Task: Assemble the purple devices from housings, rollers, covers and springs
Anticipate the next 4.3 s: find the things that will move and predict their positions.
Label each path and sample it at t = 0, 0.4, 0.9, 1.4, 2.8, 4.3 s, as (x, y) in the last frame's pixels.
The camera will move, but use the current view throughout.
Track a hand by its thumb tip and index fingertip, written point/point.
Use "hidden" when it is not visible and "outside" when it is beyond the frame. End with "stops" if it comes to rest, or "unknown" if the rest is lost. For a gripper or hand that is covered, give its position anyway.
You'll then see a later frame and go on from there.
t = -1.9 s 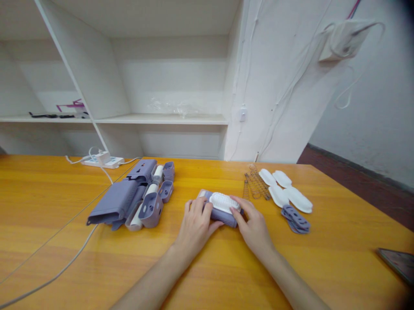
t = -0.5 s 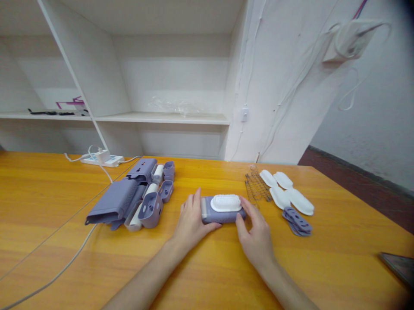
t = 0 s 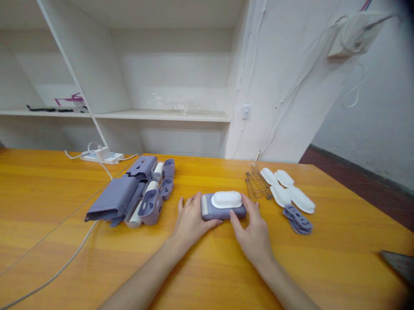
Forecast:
purple housing with white oval cover: (223, 206) (219, 204) (221, 203) (221, 203) (217, 195) (213, 183)
left hand: (220, 222)/(206, 195) (217, 220)/(202, 196) (217, 219)/(203, 194) (217, 218)/(202, 192) (207, 209)/(205, 209) (209, 212)/(206, 193)
right hand: (233, 212)/(240, 195) (239, 219)/(239, 196) (240, 213)/(242, 192) (244, 208)/(250, 188) (243, 213)/(241, 193) (234, 222)/(222, 204)

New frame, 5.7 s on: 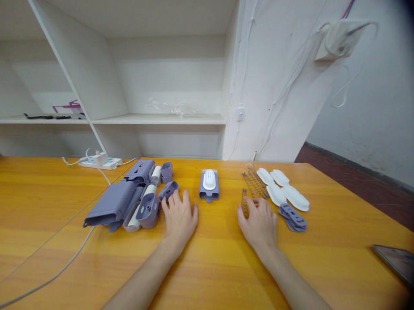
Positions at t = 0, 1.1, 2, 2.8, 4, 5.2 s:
small purple end cap: (169, 191) (186, 190) (165, 194) stops
long metal spring: (245, 202) (238, 194) (278, 185) (252, 185) (250, 186) (238, 200)
flat purple slotted plate: (293, 214) (293, 214) (293, 214) (277, 214) (232, 226) (200, 210)
pile of purple slotted plates: (294, 220) (294, 220) (294, 220) (286, 220) stops
left hand: (194, 204)/(187, 192) (196, 204)/(193, 191) (196, 206)/(190, 190) (197, 206)/(193, 191) (228, 245)/(235, 227) (200, 203)/(202, 200)
right hand: (243, 206)/(245, 199) (243, 205)/(241, 187) (254, 202)/(273, 187) (243, 205)/(251, 187) (243, 205)/(252, 188) (240, 207)/(244, 190)

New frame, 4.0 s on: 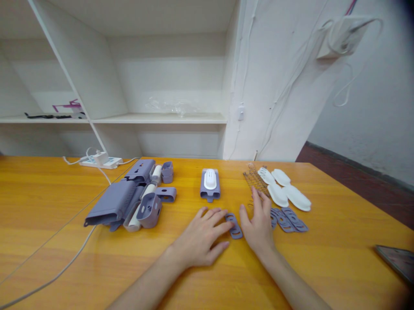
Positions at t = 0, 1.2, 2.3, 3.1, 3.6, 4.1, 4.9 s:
long metal spring: (252, 186) (239, 200) (231, 203) (218, 216) (217, 216) (219, 216) (245, 219)
flat purple slotted plate: (234, 226) (201, 210) (202, 206) (210, 206) (209, 205) (212, 204) (217, 210)
left hand: (229, 245)/(236, 227) (201, 203)/(203, 200) (205, 210)/(210, 203) (212, 215)/(215, 211) (210, 215)/(214, 206) (208, 218)/(220, 203) (213, 219)/(218, 211)
right hand: (244, 205)/(253, 187) (241, 207)/(245, 190) (240, 209)/(233, 201) (223, 233)/(211, 207) (222, 232)/(209, 211) (226, 222)/(230, 193) (226, 215)/(224, 208)

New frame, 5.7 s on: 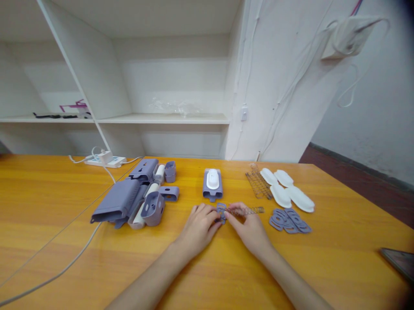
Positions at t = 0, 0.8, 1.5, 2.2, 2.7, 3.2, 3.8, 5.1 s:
left hand: (221, 223)/(223, 221) (218, 222)/(217, 217) (218, 221)/(220, 211) (212, 222)/(216, 205) (216, 227)/(219, 205) unknown

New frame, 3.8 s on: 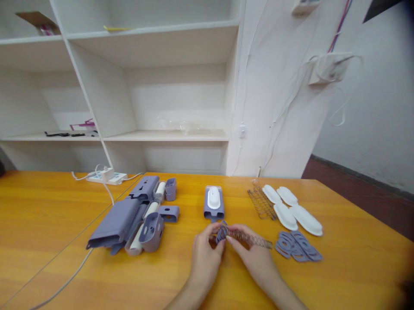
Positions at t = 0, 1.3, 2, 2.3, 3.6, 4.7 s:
left hand: (224, 240)/(224, 226) (227, 236)/(226, 225) (227, 236)/(220, 220) (229, 239)/(221, 220) (223, 234)/(218, 218) (228, 232)/(223, 228)

